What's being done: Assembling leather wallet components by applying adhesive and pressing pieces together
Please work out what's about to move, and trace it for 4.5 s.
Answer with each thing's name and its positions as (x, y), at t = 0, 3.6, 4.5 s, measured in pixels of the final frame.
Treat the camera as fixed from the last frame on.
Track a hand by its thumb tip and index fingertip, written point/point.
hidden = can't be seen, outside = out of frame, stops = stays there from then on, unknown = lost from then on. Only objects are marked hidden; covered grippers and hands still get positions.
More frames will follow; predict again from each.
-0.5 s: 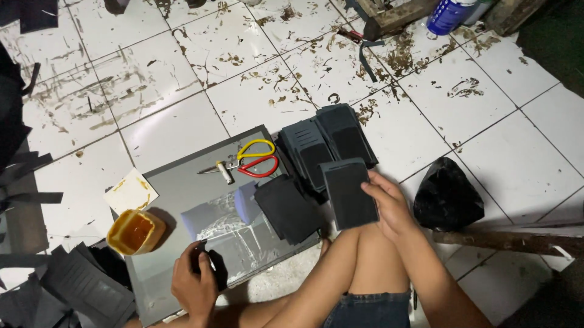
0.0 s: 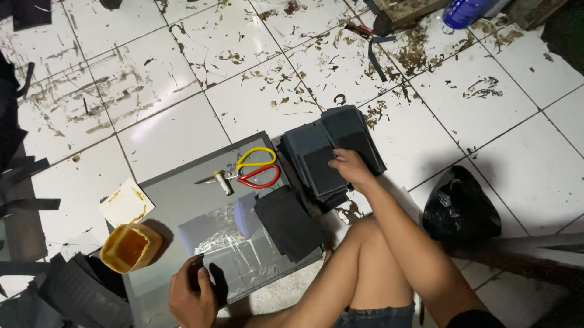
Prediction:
right hand: (332, 164)/(333, 153) (261, 319)/(252, 297) (268, 314)/(265, 294)

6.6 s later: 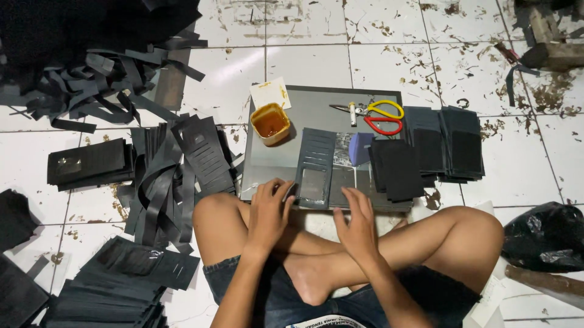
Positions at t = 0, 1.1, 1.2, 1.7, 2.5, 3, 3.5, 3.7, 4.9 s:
scissors with red and yellow handles: (365, 111) (365, 111) (365, 111) (365, 111) (365, 111) (368, 115) (389, 117) (374, 193) (322, 233)
small white glue applicator: (352, 114) (352, 114) (352, 114) (355, 111) (324, 106) (320, 112) stops
left hand: (295, 198)/(293, 182) (302, 210)/(297, 195) (301, 210)/(296, 194) (303, 209)/(298, 193) (300, 209)/(296, 195) (299, 206)/(295, 192) (298, 201)/(296, 191) (301, 203)/(300, 199) (294, 204)/(292, 201)
right hand: (336, 209)/(341, 188) (375, 155)/(370, 145) (383, 133)/(378, 123) (356, 120)/(365, 111) (329, 113)/(334, 110) (389, 128)/(386, 106) (397, 146)/(396, 107) (369, 215)/(360, 188) (326, 236)/(316, 242)

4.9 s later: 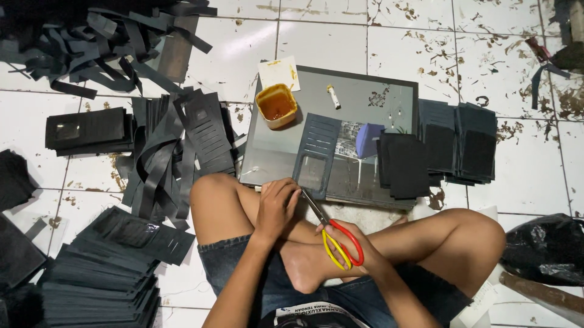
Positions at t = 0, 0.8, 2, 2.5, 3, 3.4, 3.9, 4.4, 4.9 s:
scissors with red and yellow handles: (326, 224) (335, 238) (342, 226) (344, 227) (346, 225) (342, 224) (345, 237) (366, 141) (369, 90)
left hand: (299, 192)/(298, 188) (284, 187)/(284, 195) (311, 196)/(308, 193) (310, 195)/(307, 191) (310, 195)/(307, 191) (311, 195)/(307, 191) (270, 188)/(278, 197) (286, 172)/(290, 167) (312, 174)/(312, 155)
right hand: (330, 228)/(318, 232) (335, 246)/(327, 248) (346, 231)/(336, 238) (348, 231)/(337, 238) (351, 229)/(337, 235) (346, 227)/(334, 235) (346, 245)/(337, 246) (359, 153)/(372, 143) (368, 102)/(381, 93)

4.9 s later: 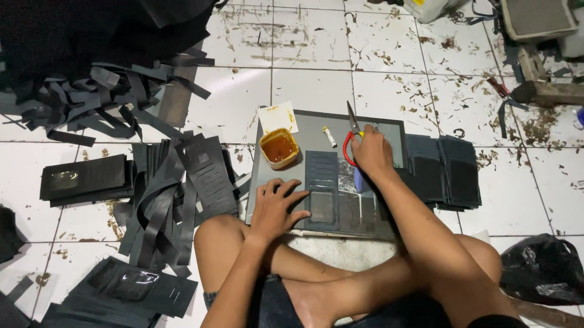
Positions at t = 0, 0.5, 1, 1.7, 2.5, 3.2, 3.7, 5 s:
scissors with red and yellow handles: (355, 131) (356, 132) (356, 132) (352, 127) (359, 145) (370, 140) stops
small white glue applicator: (329, 137) (329, 134) (327, 133) (345, 131) (370, 137) (341, 126) (273, 147) (364, 187)
left hand: (310, 214)/(308, 195) (306, 204)/(305, 187) (305, 204)/(304, 186) (307, 203)/(307, 185) (310, 203)/(308, 187) (311, 203)/(311, 184) (308, 198)/(309, 185) (315, 206)/(313, 183)
right hand: (355, 141)/(365, 133) (329, 141)/(334, 139) (337, 139)/(334, 134) (352, 129)/(346, 128) (374, 131)/(366, 130) (351, 129)/(352, 122) (274, 149)/(276, 145) (376, 187)/(369, 185)

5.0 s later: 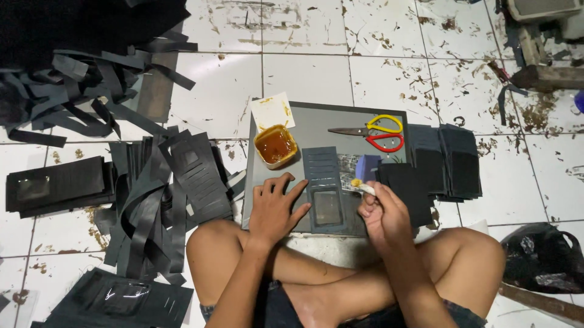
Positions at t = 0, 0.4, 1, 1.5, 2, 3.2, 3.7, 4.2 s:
small white glue applicator: (364, 187) (350, 188) (343, 185) (319, 190) (314, 200) (292, 155) (274, 154) (296, 163)
left hand: (310, 206)/(308, 182) (312, 208)/(309, 183) (312, 209)/(309, 182) (310, 210)/(307, 182) (298, 206)/(307, 181) (302, 203)/(306, 184) stops
right hand: (375, 185)/(368, 183) (355, 191)/(357, 187) (341, 187)/(345, 185) (317, 192)/(319, 191) (313, 201)/(313, 199) (297, 160)/(296, 153) (274, 140)/(284, 146) (304, 156)/(301, 155)

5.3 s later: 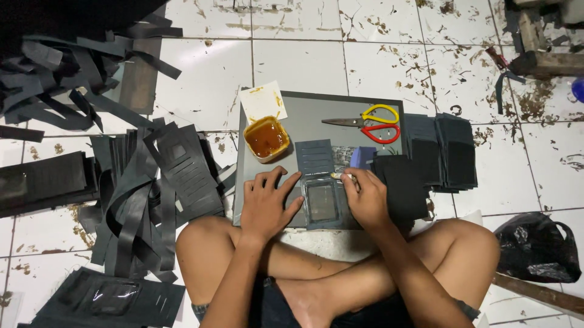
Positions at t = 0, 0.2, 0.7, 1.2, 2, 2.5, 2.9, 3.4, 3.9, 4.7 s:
small white glue applicator: (342, 177) (340, 178) (346, 207) (341, 224) (312, 251) (333, 199) (264, 140) (279, 158) (343, 182) (314, 201)
left hand: (302, 198)/(301, 174) (303, 198)/(301, 174) (303, 198)/(300, 174) (303, 197)/(300, 173) (300, 194)/(296, 169) (303, 193)/(299, 169) (305, 196)/(298, 179) (304, 195)/(297, 177) (303, 194)/(304, 171) (290, 190)/(304, 170)
right hand: (344, 178)/(345, 174) (341, 178)/(341, 176) (343, 207)/(345, 208) (337, 227)/(339, 224) (316, 255)/(315, 247) (340, 209)/(342, 199) (262, 139)/(267, 133) (279, 153)/(282, 149) (354, 175)/(350, 172) (312, 201)/(314, 200)

